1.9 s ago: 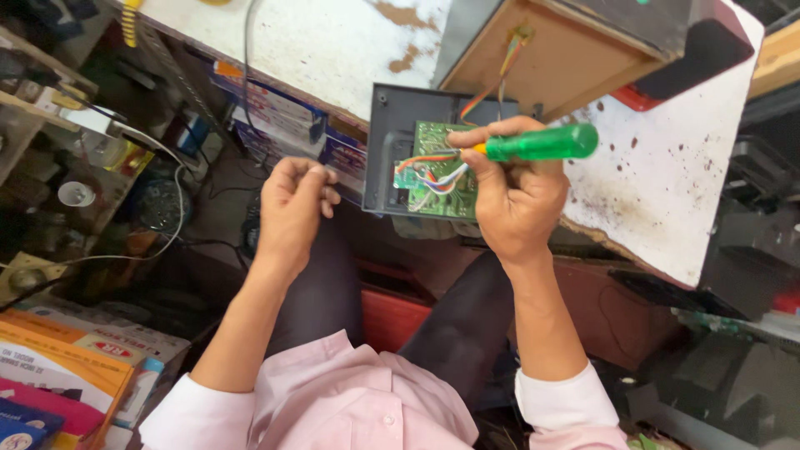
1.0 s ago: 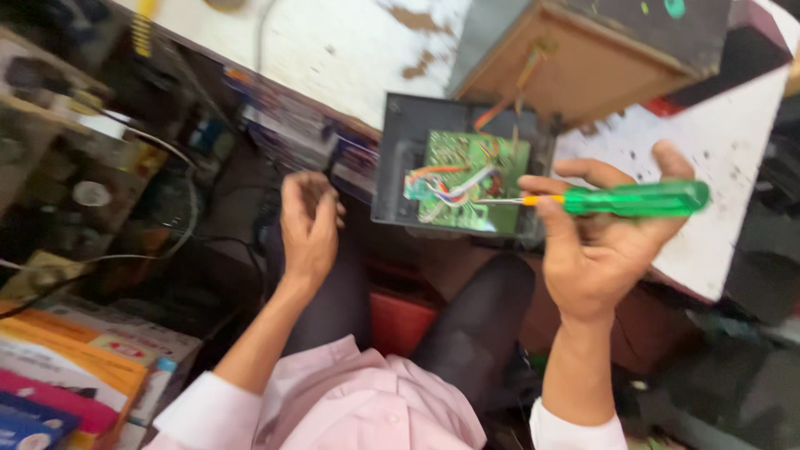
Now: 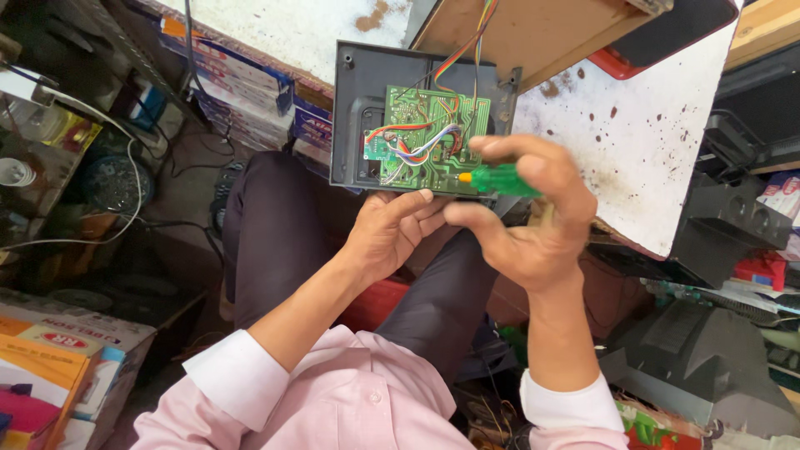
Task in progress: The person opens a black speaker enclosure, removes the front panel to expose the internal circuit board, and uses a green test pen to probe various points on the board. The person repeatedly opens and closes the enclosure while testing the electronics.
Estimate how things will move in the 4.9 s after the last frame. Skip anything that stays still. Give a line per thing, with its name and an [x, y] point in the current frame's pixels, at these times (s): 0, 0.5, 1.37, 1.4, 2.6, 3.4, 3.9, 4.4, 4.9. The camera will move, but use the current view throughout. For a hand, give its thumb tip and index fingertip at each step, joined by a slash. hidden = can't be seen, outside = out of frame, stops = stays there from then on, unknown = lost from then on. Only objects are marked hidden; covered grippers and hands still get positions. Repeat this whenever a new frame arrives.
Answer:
green-handled screwdriver: [498, 180] [490, 173] [491, 173] [494, 174] [458, 184] [475, 177] [471, 184] [476, 184] [466, 187]
black speaker panel with green circuit board: [422, 122] [419, 126] [415, 130] [415, 130] [412, 129] [414, 132] stops
right hand: [458, 200]/[525, 154] [470, 180]/[502, 135] [480, 179]/[522, 135] [483, 180]/[529, 135] [445, 197]/[473, 159] [482, 187]/[487, 146] [466, 199]/[481, 151] [467, 190]/[488, 145] [479, 190]/[480, 155]

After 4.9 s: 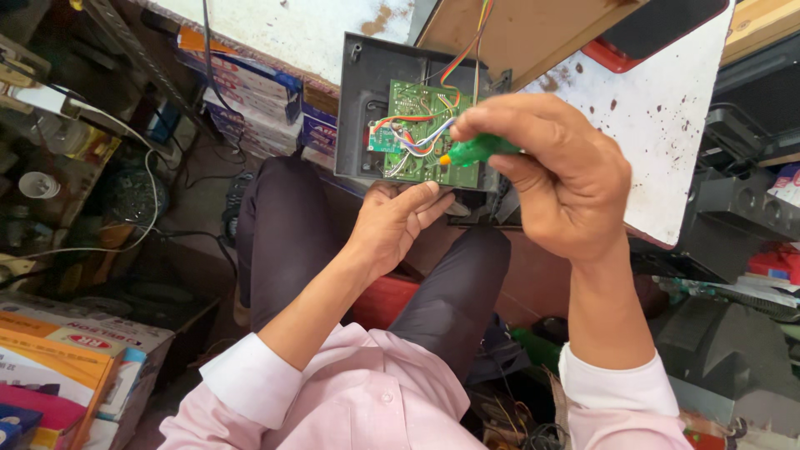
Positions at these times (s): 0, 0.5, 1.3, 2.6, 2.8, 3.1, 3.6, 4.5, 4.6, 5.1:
green-handled screwdriver: [475, 150] [479, 156] [498, 127] [513, 135] [533, 139] [570, 138] [562, 143] [511, 77] [505, 78] [501, 68]
left hand: [430, 186]/[436, 167] [431, 187]/[438, 167] [430, 186]/[434, 166] [426, 187]/[433, 166] [421, 192]/[430, 167] [410, 205]/[423, 214] [371, 138]/[382, 138] [294, 103]/[295, 112] [315, 134]/[328, 137] [335, 130]/[385, 116]
right hand: [487, 153]/[487, 117] [463, 177]/[478, 120] [454, 148]/[482, 109] [456, 153]/[483, 103] [468, 149]/[497, 107] [489, 150]/[526, 117] [481, 145]/[518, 121] [457, 79]/[467, 75] [454, 83]/[466, 75] [441, 86]/outside

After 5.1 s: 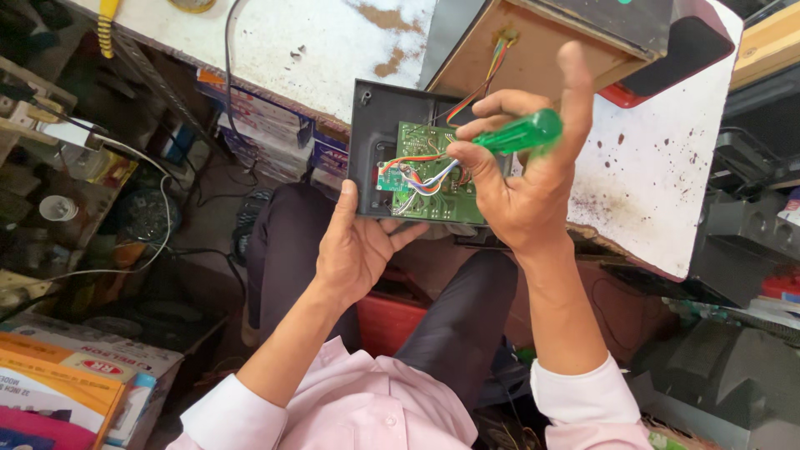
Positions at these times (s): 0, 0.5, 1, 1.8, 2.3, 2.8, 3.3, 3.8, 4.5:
green-handled screwdriver: [510, 136] [480, 143] [500, 126] [512, 124] [498, 127] [508, 117] [506, 115] [505, 123] [583, 136]
left hand: [344, 180]/[393, 163] [344, 177]/[396, 161] [344, 177]/[397, 161] [344, 179]/[394, 163] [342, 181]/[393, 165] [342, 181]/[393, 165] [343, 181]/[394, 166] [343, 181]/[393, 166] [325, 181]/[327, 164]
right hand: [450, 149]/[552, 77] [494, 133]/[498, 118] [504, 133]/[526, 66] [454, 148]/[479, 113] [453, 145]/[471, 114] [458, 151]/[480, 110] [443, 147]/[464, 127] [448, 146]/[461, 126] [497, 151]/[514, 134]

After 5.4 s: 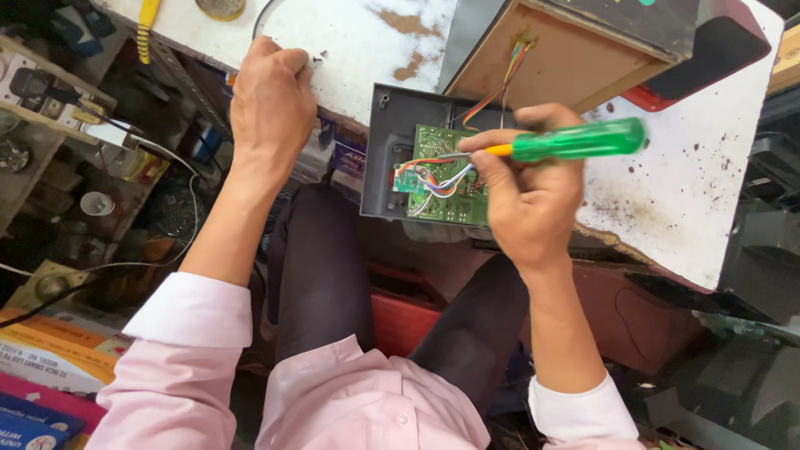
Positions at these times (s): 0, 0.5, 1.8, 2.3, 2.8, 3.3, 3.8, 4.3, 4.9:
green-handled screwdriver: [556, 144] [498, 117] [471, 121] [471, 124] [474, 115] [463, 112] [430, 140] [444, 132] [467, 128]
left hand: [306, 68]/[304, 63] [327, 113]/[323, 111] [367, 161]/[392, 155] [370, 160]/[393, 152] [370, 161]/[394, 156] [370, 161]/[389, 160] stops
right hand: [483, 149]/[525, 122] [445, 138]/[470, 106] [423, 144]/[442, 124] [431, 146]/[438, 132] [427, 154]/[433, 119] [421, 123]/[471, 52] [460, 129]/[442, 121] [447, 135]/[447, 93] [463, 123]/[472, 81]

